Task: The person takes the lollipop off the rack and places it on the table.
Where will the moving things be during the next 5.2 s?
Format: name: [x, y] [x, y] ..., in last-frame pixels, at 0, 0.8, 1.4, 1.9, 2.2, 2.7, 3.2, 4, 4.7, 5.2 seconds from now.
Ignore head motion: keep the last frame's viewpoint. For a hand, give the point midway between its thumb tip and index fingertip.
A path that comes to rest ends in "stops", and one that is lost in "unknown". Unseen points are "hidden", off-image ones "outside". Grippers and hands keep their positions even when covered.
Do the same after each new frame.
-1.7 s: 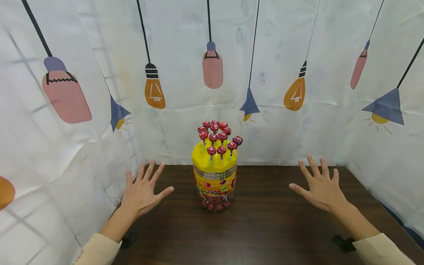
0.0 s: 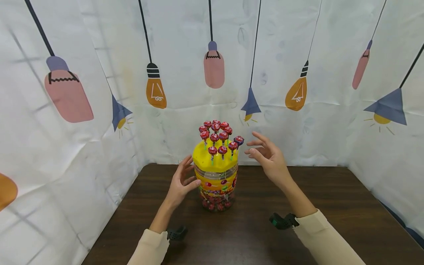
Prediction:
purple lollipop: [239, 141] [239, 140] [238, 141] [240, 137] [245, 135] [252, 150] [257, 157] [266, 168] [263, 179] [262, 180]
left hand: [188, 168] [195, 168] stops
right hand: [245, 142] [233, 140] [231, 140] [234, 136] [238, 134] [246, 149] [252, 156] [260, 167] [259, 179] [257, 181]

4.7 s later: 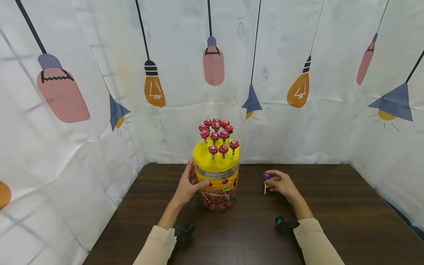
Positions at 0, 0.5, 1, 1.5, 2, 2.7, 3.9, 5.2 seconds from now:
red lollipop with green stick: [234, 145] [234, 145] [234, 145] [234, 145] [234, 145] [234, 145] [235, 142] [254, 143]
right hand: [261, 178] [259, 180] [258, 182] [261, 178] [259, 158] [238, 150] [228, 145] [246, 147]

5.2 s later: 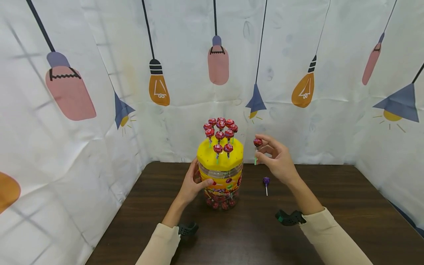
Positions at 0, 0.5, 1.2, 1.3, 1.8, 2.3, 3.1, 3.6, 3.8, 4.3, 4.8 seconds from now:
red lollipop with green stick: [258, 143] [269, 151] [277, 159] [278, 160] [278, 174] [274, 177] [270, 180] [270, 181] [269, 181] [264, 185] [264, 185]
right hand: [250, 146] [262, 153] [271, 162] [272, 163] [273, 176] [269, 180] [265, 182] [266, 184] [267, 181] [258, 154] [236, 151]

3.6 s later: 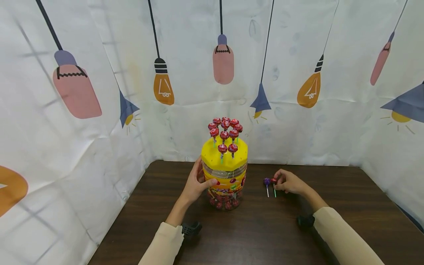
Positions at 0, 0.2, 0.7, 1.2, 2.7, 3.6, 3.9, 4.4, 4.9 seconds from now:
red lollipop with yellow stick: [233, 149] [233, 149] [233, 149] [233, 149] [233, 147] [240, 141] [243, 141] [250, 142] [263, 147]
right hand: [269, 184] [271, 181] [263, 155] [241, 151] [226, 149] [233, 144] [236, 143] [242, 144] [256, 148]

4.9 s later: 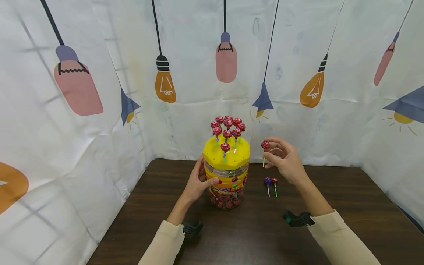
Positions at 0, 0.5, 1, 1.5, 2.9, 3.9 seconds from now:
red lollipop with yellow stick: [265, 146] [273, 152] [279, 157] [283, 168] [282, 180] [281, 182]
right hand: [258, 148] [266, 152] [272, 158] [277, 170] [276, 181] [276, 182]

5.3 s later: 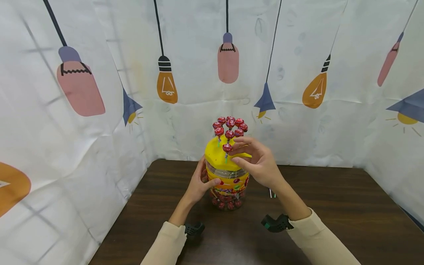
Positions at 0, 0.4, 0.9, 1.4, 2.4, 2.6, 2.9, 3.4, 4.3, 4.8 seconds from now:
red lollipop with green stick: [227, 149] [227, 149] [226, 149] [230, 144] [257, 155] [264, 157] [275, 156] [284, 160] [291, 175] [292, 180]
right hand: [228, 151] [221, 151] [218, 149] [222, 144] [250, 155] [257, 157] [268, 156] [278, 160] [285, 177] [286, 180]

